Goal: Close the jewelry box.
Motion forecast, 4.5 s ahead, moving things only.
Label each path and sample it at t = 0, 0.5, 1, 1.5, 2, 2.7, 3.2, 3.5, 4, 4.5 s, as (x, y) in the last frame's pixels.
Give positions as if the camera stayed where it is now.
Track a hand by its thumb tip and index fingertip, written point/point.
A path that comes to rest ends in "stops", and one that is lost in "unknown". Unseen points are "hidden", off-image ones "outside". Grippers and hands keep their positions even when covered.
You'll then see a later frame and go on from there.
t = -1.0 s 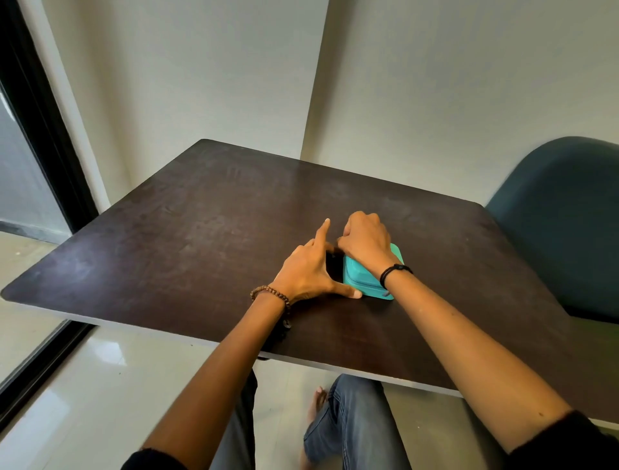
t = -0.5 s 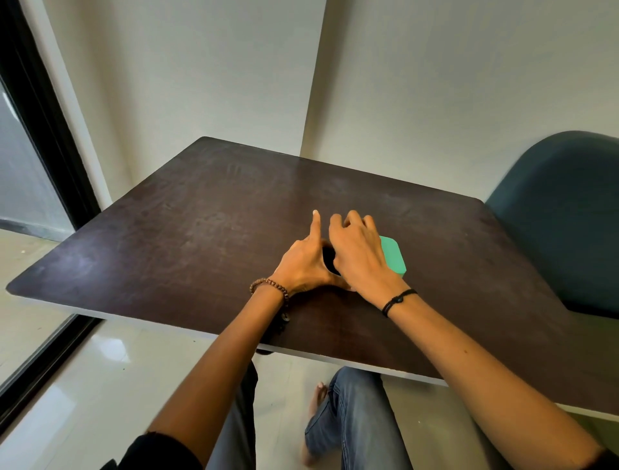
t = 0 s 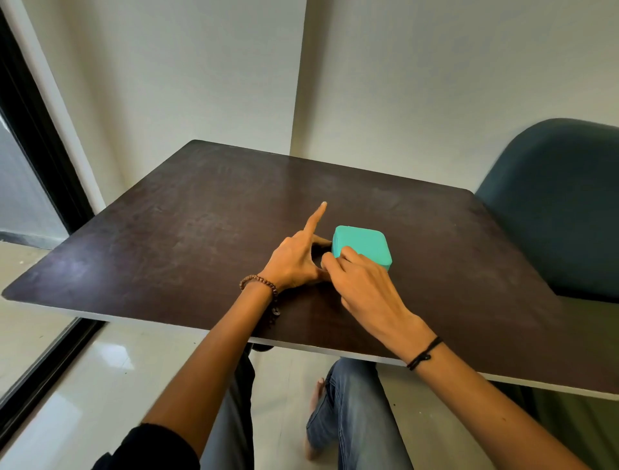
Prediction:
turquoise zippered jewelry box: (361, 252) (363, 253) (364, 254) (365, 253) (363, 252) (362, 253) (361, 252) (360, 251) (360, 251) (333, 236)
left hand: (335, 270)/(325, 205) (340, 272)/(342, 227) (346, 275)/(346, 229) (347, 273)/(345, 229) (343, 271)/(343, 228) (348, 274)/(344, 230) (347, 274)/(345, 229) (347, 273)/(345, 229) (351, 273)/(334, 232) (320, 254)/(310, 217)
right hand: (338, 300)/(331, 272) (336, 277)/(339, 266) (348, 279)/(362, 273) (347, 275)/(354, 278) (346, 271)/(350, 275) (397, 269)/(400, 272) (391, 239)/(392, 238) (385, 234)/(377, 231) (389, 245)/(384, 245) (351, 236)/(352, 232)

